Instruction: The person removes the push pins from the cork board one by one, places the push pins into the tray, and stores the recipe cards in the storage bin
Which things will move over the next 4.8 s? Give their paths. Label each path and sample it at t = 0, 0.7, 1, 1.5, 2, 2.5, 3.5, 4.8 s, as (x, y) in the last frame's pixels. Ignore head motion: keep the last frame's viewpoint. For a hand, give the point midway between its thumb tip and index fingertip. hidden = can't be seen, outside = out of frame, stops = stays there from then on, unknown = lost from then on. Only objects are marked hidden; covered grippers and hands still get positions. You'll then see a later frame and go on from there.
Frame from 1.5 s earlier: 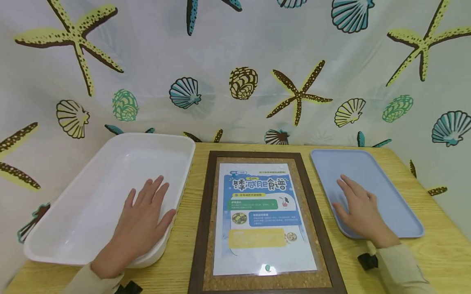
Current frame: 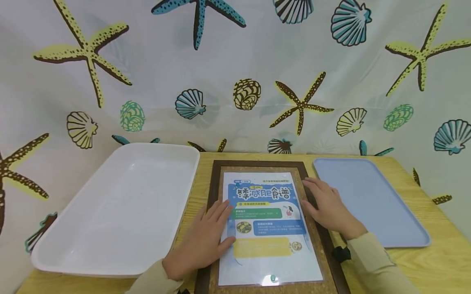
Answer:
left hand: (223, 214) (232, 220) (232, 221) (231, 221) (231, 225) stops
right hand: (284, 187) (265, 186) (256, 185) (244, 188) (235, 187) (229, 186) (223, 181) (226, 180)

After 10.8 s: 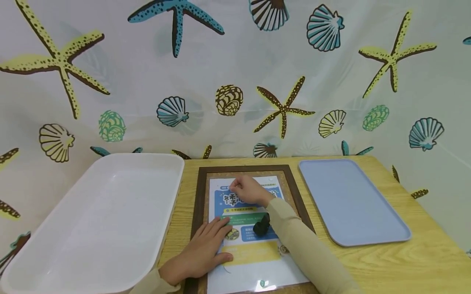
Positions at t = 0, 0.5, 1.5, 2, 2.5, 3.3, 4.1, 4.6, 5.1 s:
blue push pin: (229, 188) (238, 187) (259, 186) (272, 182) (290, 177) (312, 180) (314, 186) stops
right hand: (220, 185) (227, 182) (245, 181) (257, 178) (273, 174) (293, 176) stops

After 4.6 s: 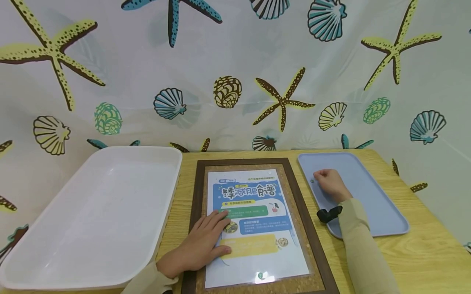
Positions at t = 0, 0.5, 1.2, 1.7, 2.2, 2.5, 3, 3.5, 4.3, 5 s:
right hand: (294, 172) (292, 173) (286, 172) (277, 174) (270, 171) (266, 171) (262, 170) (258, 170) stops

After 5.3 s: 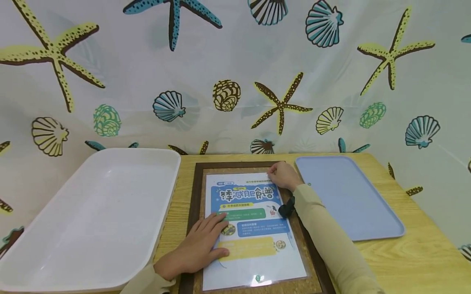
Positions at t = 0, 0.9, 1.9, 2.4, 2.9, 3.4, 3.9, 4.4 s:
yellow push pin: (268, 176) (268, 175) (268, 176) (268, 176) (271, 173) (277, 175) (281, 175) (293, 178)
right hand: (254, 172) (253, 172) (253, 174) (253, 173) (256, 170) (261, 172) (265, 172) (276, 173)

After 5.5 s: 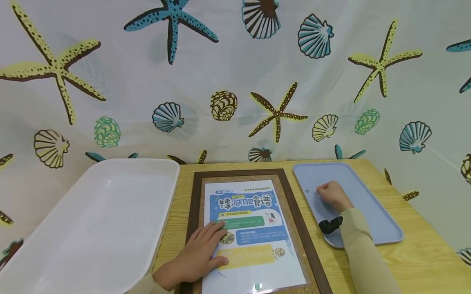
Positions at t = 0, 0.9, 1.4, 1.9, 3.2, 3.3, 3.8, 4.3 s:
right hand: (298, 187) (296, 185) (287, 185) (274, 186) (254, 202) (254, 204) (250, 216) (245, 234)

